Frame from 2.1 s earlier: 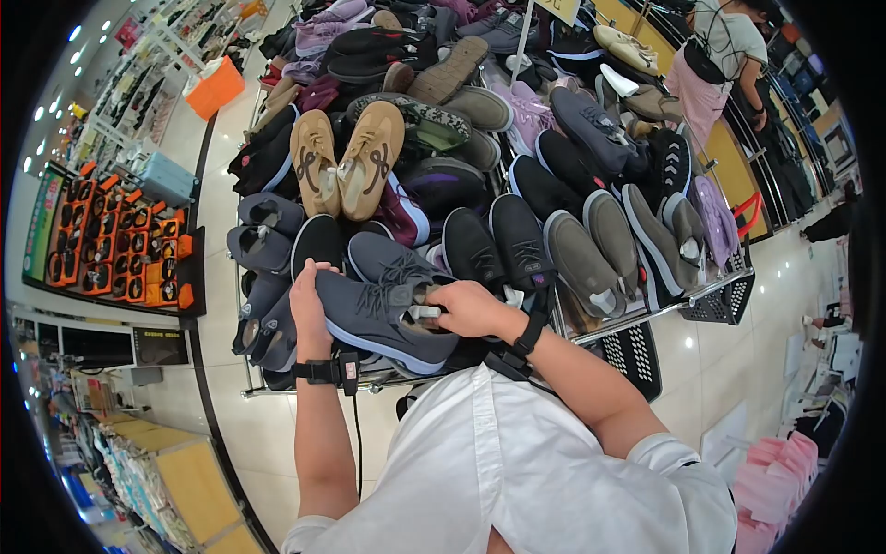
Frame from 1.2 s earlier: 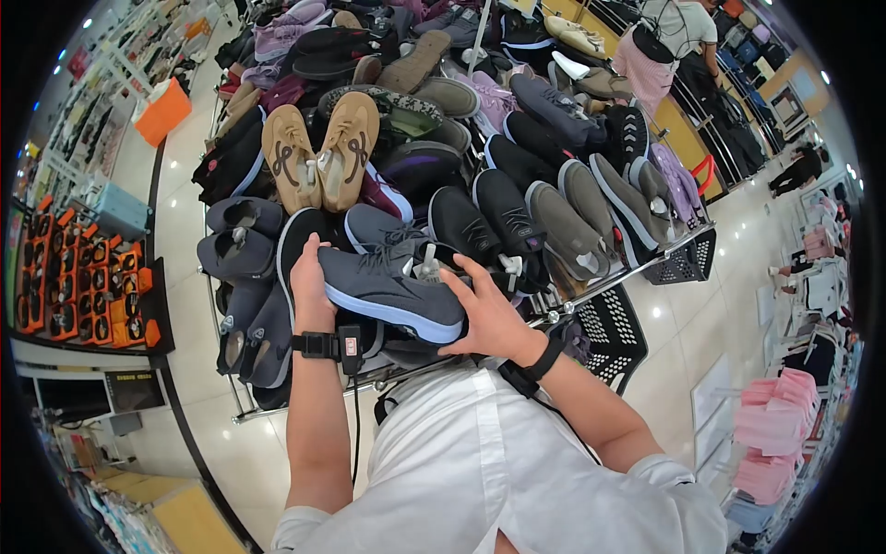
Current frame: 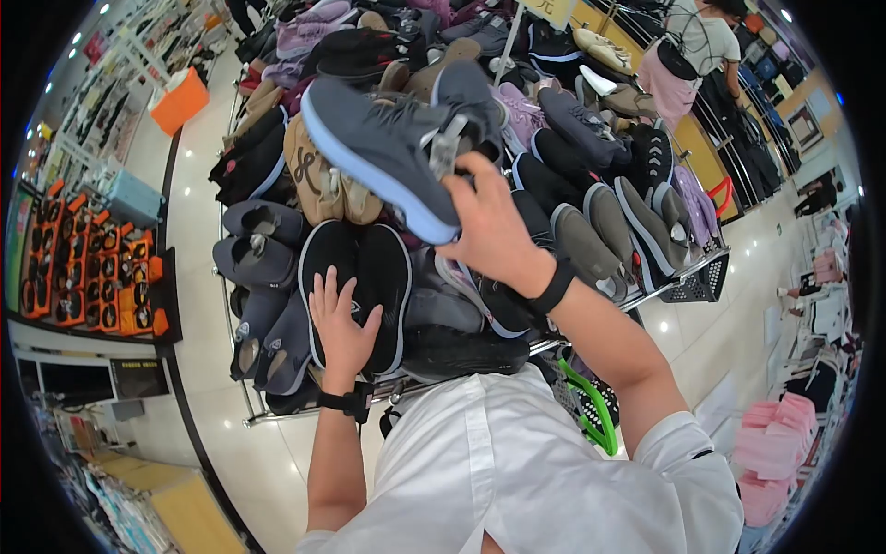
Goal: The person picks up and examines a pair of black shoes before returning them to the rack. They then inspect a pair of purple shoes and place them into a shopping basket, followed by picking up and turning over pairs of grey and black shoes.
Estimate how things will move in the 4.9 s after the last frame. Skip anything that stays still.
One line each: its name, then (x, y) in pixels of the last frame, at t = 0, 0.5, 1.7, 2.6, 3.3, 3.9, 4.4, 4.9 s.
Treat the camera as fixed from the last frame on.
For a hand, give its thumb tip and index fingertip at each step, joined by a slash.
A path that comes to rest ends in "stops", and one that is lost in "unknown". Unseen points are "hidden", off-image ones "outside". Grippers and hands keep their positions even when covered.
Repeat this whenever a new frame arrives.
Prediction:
pair of grey-blue sneakers with light blue soles: (408, 143) (398, 159) (409, 188) (403, 229) (405, 248) (368, 250) (358, 256) (358, 256)
pair of black laced sneakers with light blue soles: (527, 231) (527, 231) (527, 231) (527, 231) (527, 231) (527, 231) (523, 258) (519, 257)
left hand: (370, 307)/(348, 280) (369, 309)/(348, 279) (445, 382)/(444, 341) (447, 379)/(443, 339) (449, 375)/(442, 340) (453, 374)/(450, 334) stops
right hand: (444, 242)/(444, 181) (419, 259)/(422, 194) (422, 301)/(425, 242) (414, 329)/(406, 294) (429, 339)/(425, 323) (461, 327)/(449, 299) (544, 292)/(552, 288) (535, 308)/(543, 294)

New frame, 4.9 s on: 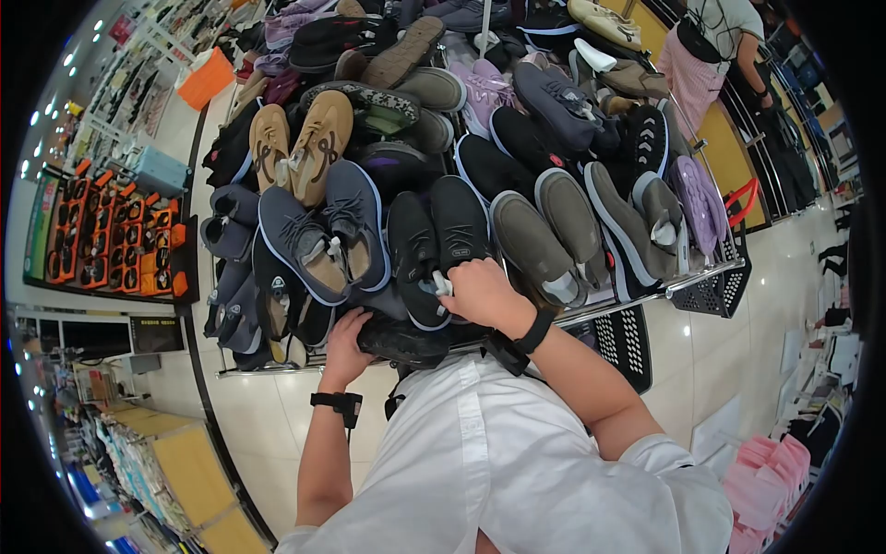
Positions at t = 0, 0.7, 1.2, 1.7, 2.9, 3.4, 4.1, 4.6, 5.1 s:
pair of black laced sneakers with light blue soles: (440, 248) (438, 247) (441, 248) (379, 227) (289, 265) (298, 256) (312, 256) (291, 255) (330, 251)
left hand: (374, 354)/(369, 315) (372, 351)/(367, 313) (369, 350)/(365, 314) (335, 350)/(328, 298) (282, 365)/(276, 307) (316, 360)/(309, 323) (270, 354)/(305, 301) (253, 320)/(284, 286) (319, 311)/(308, 293)
right hand: (444, 304)/(460, 290) (446, 296)/(454, 281) (452, 293)/(459, 277) (399, 299)/(418, 287) (312, 378)/(324, 273) (343, 337)/(336, 210) (338, 301)/(325, 251) (323, 302)/(298, 270) (335, 294)/(327, 267)

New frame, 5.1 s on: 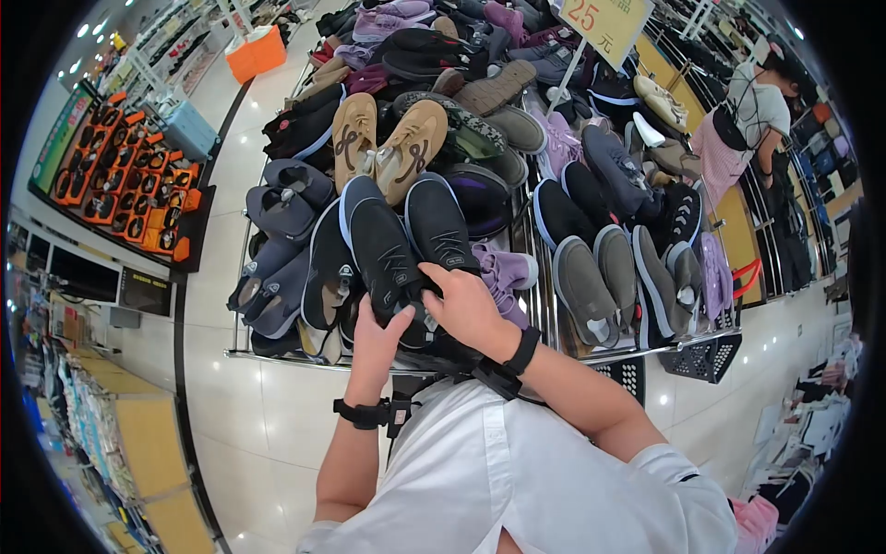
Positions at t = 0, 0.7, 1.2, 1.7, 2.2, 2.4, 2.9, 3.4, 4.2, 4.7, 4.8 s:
pair of black laced sneakers with light blue soles: (413, 252) (406, 259) (405, 258) (404, 247) (409, 250) (405, 248) (411, 262) (404, 271) (410, 268) (403, 263) (414, 261)
left hand: (407, 308)/(387, 288) (367, 312)/(365, 292) (375, 315)/(367, 309) (377, 314)/(374, 313) (390, 311)/(381, 318) (386, 316)/(379, 322) (378, 317)/(372, 325) (385, 312)/(367, 304) (399, 317)/(378, 322) (376, 301)/(359, 309) (377, 301)/(360, 309)
right hand: (429, 294)/(425, 266) (422, 303)/(420, 271) (418, 308)/(424, 275) (372, 317)/(372, 299) (384, 307)/(391, 300) (396, 274)/(407, 275) (475, 223)/(472, 234) (408, 242)/(415, 249) (434, 228)/(438, 237) (485, 218)/(486, 230) (477, 227)/(481, 237)

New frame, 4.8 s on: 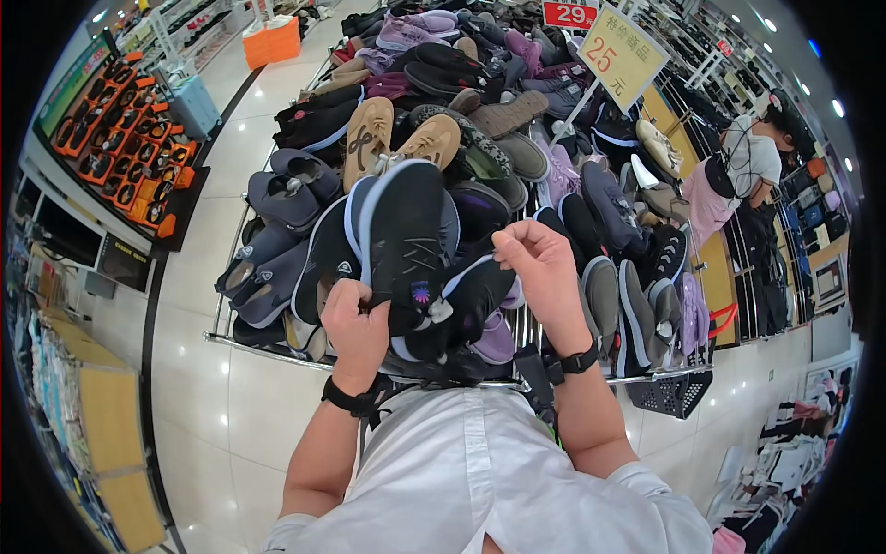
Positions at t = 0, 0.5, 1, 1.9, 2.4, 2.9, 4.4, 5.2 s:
pair of black laced sneakers with light blue soles: (429, 263) (425, 273) (422, 271) (429, 266) (432, 269) (424, 264) (428, 291) (436, 276)
left hand: (383, 298)/(367, 303) (380, 315)/(365, 314) (371, 320)/(358, 319) (388, 329)/(375, 334) (397, 326)/(381, 332) (373, 313)/(363, 321) (374, 320)/(367, 317) (444, 320)/(445, 305)
right hand: (496, 237)/(497, 248) (451, 303)/(450, 271) (444, 332)/(437, 316) (427, 320)/(428, 312) (416, 317)/(420, 309) (405, 311)/(393, 289) (471, 245)/(489, 244) (465, 235)/(486, 230)

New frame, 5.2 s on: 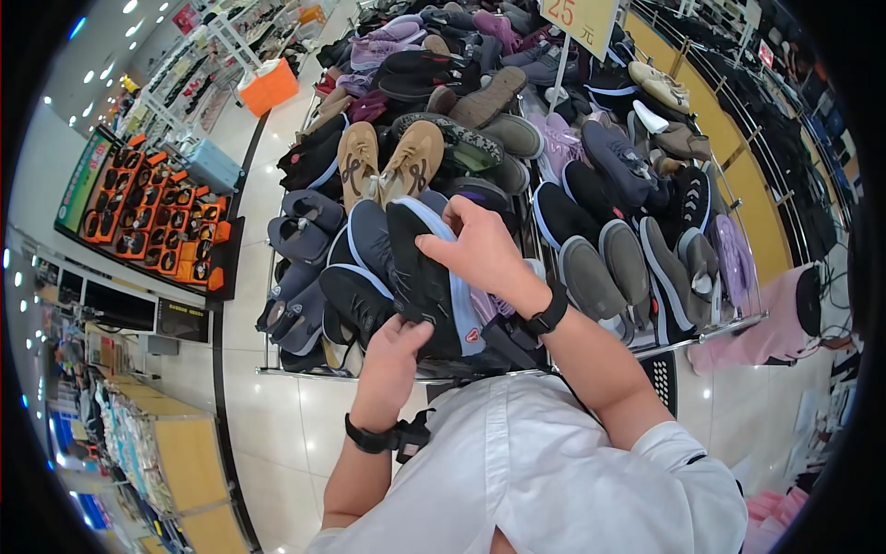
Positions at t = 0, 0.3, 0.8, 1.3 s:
pair of black laced sneakers with light blue soles: (408, 287) (419, 279) (431, 271) (442, 287)
left hand: (423, 327)/(427, 311) (403, 309)/(408, 301) (374, 303)/(413, 279) (374, 305)/(429, 288)
right hand: (425, 243)/(451, 231) (440, 229)/(467, 224) (471, 308)/(454, 283) (470, 306)/(465, 298)

